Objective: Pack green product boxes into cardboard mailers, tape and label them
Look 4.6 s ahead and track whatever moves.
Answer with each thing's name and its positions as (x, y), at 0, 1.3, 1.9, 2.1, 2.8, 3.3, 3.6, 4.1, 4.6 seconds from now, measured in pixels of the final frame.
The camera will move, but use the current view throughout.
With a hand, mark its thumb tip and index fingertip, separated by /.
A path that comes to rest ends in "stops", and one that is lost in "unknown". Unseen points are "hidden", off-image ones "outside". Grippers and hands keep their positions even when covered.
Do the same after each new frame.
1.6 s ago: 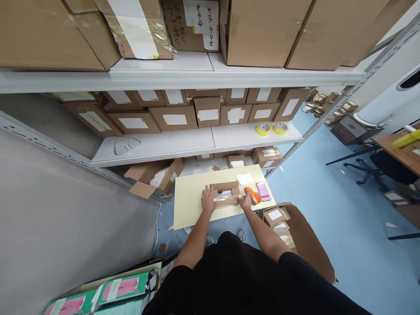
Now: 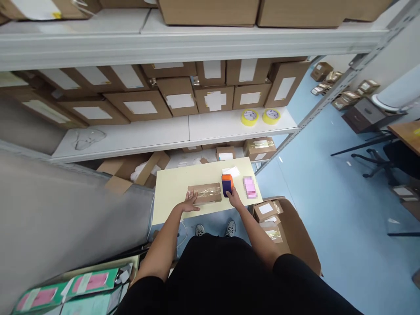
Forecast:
orange and blue tape dispenser: (227, 184) (209, 195) (210, 194) (218, 195) (210, 194) stops
left hand: (201, 211)/(196, 193) (206, 186)/(206, 187) (191, 186)/(191, 186) (173, 188)/(174, 188) (182, 198)/(183, 199) (188, 198)/(186, 199) (191, 196)/(194, 197) (195, 193)/(193, 192) (194, 192)/(192, 191)
right hand: (226, 191)/(226, 189) (210, 200)/(212, 197) (213, 194)/(218, 195) (218, 193)/(225, 196) (213, 193)/(219, 194) (213, 194)/(219, 195) (212, 194)/(218, 192) stops

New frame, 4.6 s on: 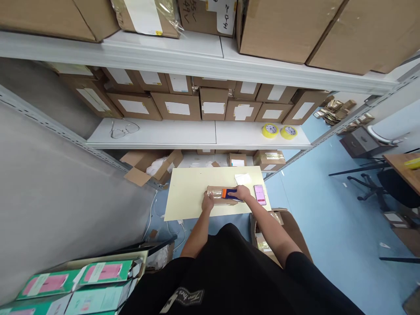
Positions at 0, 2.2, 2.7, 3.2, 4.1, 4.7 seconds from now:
small cardboard mailer box: (221, 195) (217, 193) (196, 193) (210, 200) (216, 200) (201, 200)
orange and blue tape dispenser: (230, 193) (246, 202) (203, 193) (213, 198) (239, 201) (204, 194)
left hand: (211, 192)/(208, 191) (210, 189)/(211, 191) (182, 189)/(182, 188) (198, 197)/(197, 196) (203, 194)/(202, 195) (191, 191)/(194, 191)
right hand: (228, 193)/(236, 193) (243, 203)/(252, 206) (199, 193)/(208, 195) (210, 200)/(215, 199) (238, 202)/(243, 203) (201, 196)/(209, 194)

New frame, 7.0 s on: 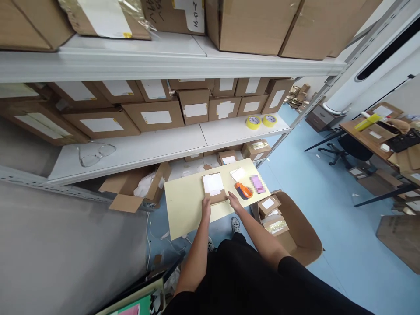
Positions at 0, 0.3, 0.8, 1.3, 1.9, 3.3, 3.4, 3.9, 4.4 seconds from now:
white adhesive label: (238, 174) (238, 174) (238, 174) (238, 173) (248, 169) (226, 175) (227, 174) (231, 172) (233, 170)
left hand: (209, 199)/(207, 194) (212, 188)/(208, 184) (229, 179)/(225, 174) (235, 173)/(233, 172) (245, 167)/(242, 167) (235, 176)/(229, 177) (237, 175)/(230, 177) (241, 173)/(234, 174) (243, 171)/(236, 173)
right hand: (227, 194)/(226, 191) (238, 181)/(237, 175) (244, 173)/(242, 168) (240, 180)/(237, 173) (257, 164)/(261, 168) (245, 178)/(241, 179) (246, 177)/(243, 179) (248, 177)/(246, 178) (249, 175)/(248, 177)

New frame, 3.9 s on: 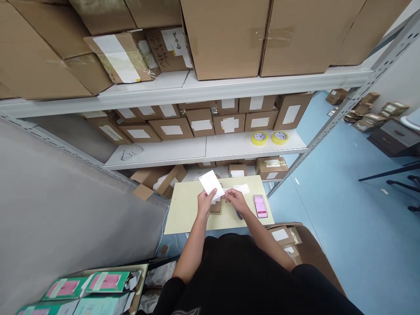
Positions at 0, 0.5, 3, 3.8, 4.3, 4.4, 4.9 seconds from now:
white adhesive label: (211, 186) (214, 184) (128, 203) (200, 192) (210, 198) stops
left hand: (217, 188)/(216, 188) (220, 187)/(218, 188) (124, 209)/(127, 210) (190, 199)/(190, 201) (200, 207)/(199, 208) stops
right hand: (225, 194)/(225, 195) (227, 193)/(227, 195) (146, 181)/(151, 184) (197, 199)/(199, 202) (209, 207)/(214, 202) (209, 208)/(213, 203) (210, 208)/(211, 204)

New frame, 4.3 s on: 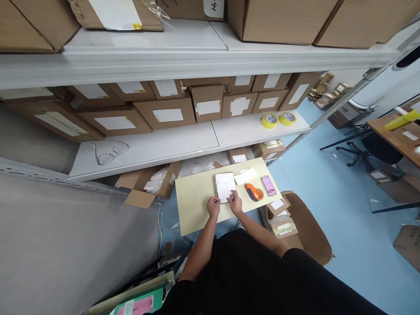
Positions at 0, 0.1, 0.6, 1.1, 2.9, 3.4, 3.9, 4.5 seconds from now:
small cardboard mailer box: (225, 187) (225, 187) (225, 187) (225, 187) (232, 176) (294, 190) (326, 200) (310, 233)
left hand: (219, 200)/(218, 201) (218, 200)/(218, 201) (218, 200)/(218, 201) (219, 200)/(213, 202) (230, 188)/(225, 179) (299, 199)/(294, 192) (333, 201)/(323, 195) (309, 182)/(303, 181)
right hand: (229, 198)/(231, 191) (228, 198)/(229, 193) (228, 198)/(228, 194) (227, 198)/(227, 192) (240, 192)/(242, 180) (306, 207)/(309, 200) (350, 214)/(352, 210) (346, 190)/(346, 185)

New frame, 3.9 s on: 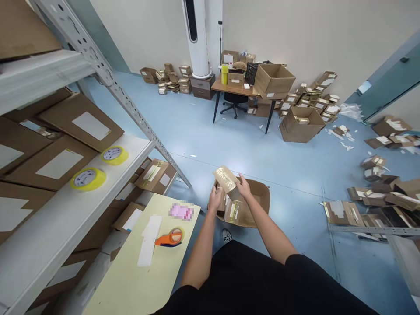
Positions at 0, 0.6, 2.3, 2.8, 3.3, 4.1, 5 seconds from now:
small cardboard mailer box: (226, 179) (238, 216) (238, 216) (238, 216) (238, 216) (238, 216) hidden
orange and blue tape dispenser: (170, 238) (170, 238) (178, 239) (162, 248) (100, 290) (90, 304) (77, 238)
left hand: (220, 187)/(217, 184) (192, 196)/(193, 194) (152, 285)/(152, 279) (134, 303)/(137, 294) outside outside outside
right hand: (237, 182)/(238, 175) (216, 174)/(216, 168) (177, 253)/(175, 247) (163, 257)/(162, 252) outside/(83, 311) outside (68, 252)/(65, 239)

